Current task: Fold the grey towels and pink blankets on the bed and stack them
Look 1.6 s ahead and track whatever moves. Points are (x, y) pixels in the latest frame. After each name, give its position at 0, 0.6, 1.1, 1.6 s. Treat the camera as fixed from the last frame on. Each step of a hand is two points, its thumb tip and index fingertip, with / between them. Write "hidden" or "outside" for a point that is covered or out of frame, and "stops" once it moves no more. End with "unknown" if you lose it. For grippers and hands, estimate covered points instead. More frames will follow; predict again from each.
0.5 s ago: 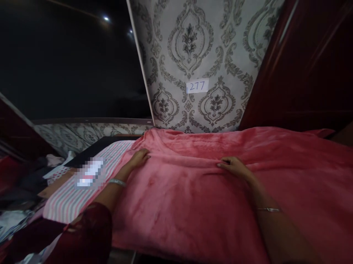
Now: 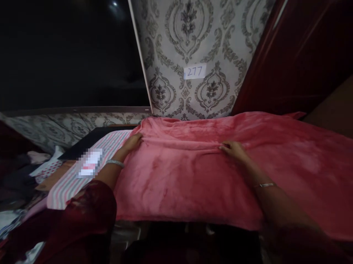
pink fleece blanket: (226, 169) (215, 169) (209, 165) (222, 172)
left hand: (141, 141)/(142, 142) (131, 132)/(133, 132) (130, 130)/(132, 131) (129, 142)/(133, 142)
right hand: (218, 147)/(220, 148) (239, 145)/(234, 139) (236, 142)/(230, 140) (262, 148)/(255, 147)

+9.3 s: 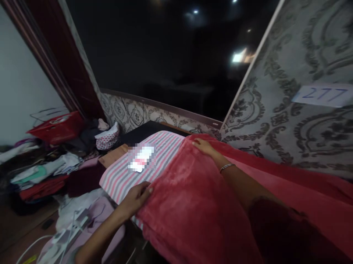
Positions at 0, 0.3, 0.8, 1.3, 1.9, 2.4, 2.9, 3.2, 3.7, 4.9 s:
pink fleece blanket: (265, 202) (237, 186) (235, 182) (273, 214) outside outside outside (338, 258) (338, 243) (350, 245)
left hand: (156, 188)/(155, 192) (152, 182)/(153, 180) (145, 181)/(143, 179) (144, 180)/(141, 177) (150, 181)/(145, 173) (147, 179)/(144, 171) unknown
right hand: (191, 143)/(191, 141) (194, 129)/(193, 129) (184, 139)/(183, 138) (217, 153)/(217, 153) outside/(278, 245) outside outside outside unknown

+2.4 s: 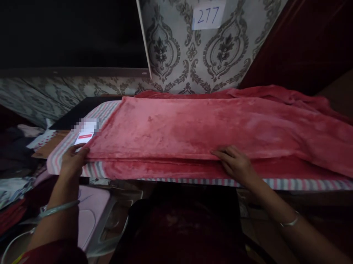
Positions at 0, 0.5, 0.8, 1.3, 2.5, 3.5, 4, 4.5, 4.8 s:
pink fleece blanket: (226, 132) (212, 132) (210, 127) (211, 121) (218, 120) (226, 113) (235, 112) (225, 114) (221, 115)
right hand: (220, 156)/(207, 152) (218, 163)/(214, 153) (220, 159)/(215, 151) (303, 155)/(301, 144) (282, 156)/(272, 145) (327, 131)/(325, 129) (310, 140)/(303, 144) (342, 125)/(341, 131) outside

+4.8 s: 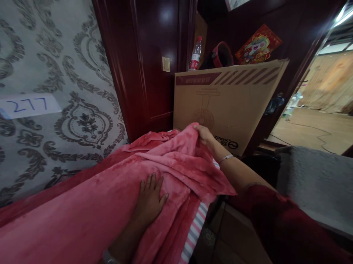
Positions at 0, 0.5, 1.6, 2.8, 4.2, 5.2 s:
pink fleece blanket: (127, 192) (127, 194) (120, 199) (129, 196) (108, 211) (115, 243)
left hand: (163, 193)/(161, 178) (163, 194)/(162, 178) (162, 191)/(161, 178) (188, 171)/(186, 165) (180, 166)/(181, 165) (101, 173)/(110, 159)
right hand: (191, 127)/(190, 131) (194, 148)/(191, 150) (197, 114)/(195, 107) (212, 172)/(208, 166) (194, 149)/(193, 147) (215, 132)/(207, 127)

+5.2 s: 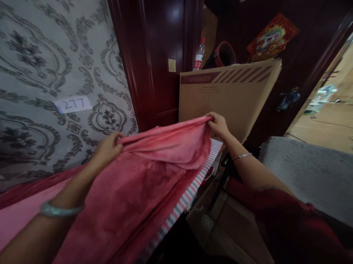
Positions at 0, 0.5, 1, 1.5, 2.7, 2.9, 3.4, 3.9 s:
pink fleece blanket: (130, 191) (133, 180) (156, 168) (150, 171) (151, 165) (152, 163) (152, 163) (150, 164)
right hand: (208, 125)/(202, 121) (207, 114)/(204, 112) (221, 115)/(219, 114) (221, 124)/(221, 122) (216, 122)/(217, 124) (221, 124)/(222, 126) (220, 132)/(223, 133) (222, 137)/(225, 139)

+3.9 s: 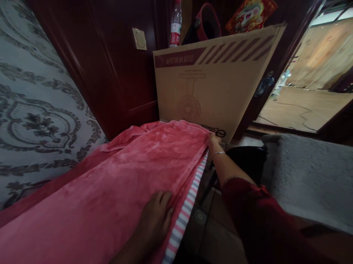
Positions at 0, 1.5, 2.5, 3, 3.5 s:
pink fleece blanket: (124, 187) (124, 190) (97, 234) (93, 257) outside
left hand: (168, 207)/(174, 198) (168, 200)/(175, 194) outside outside unknown
right hand: (210, 133)/(213, 134) (199, 139)/(204, 130) (168, 194)/(163, 179) outside outside

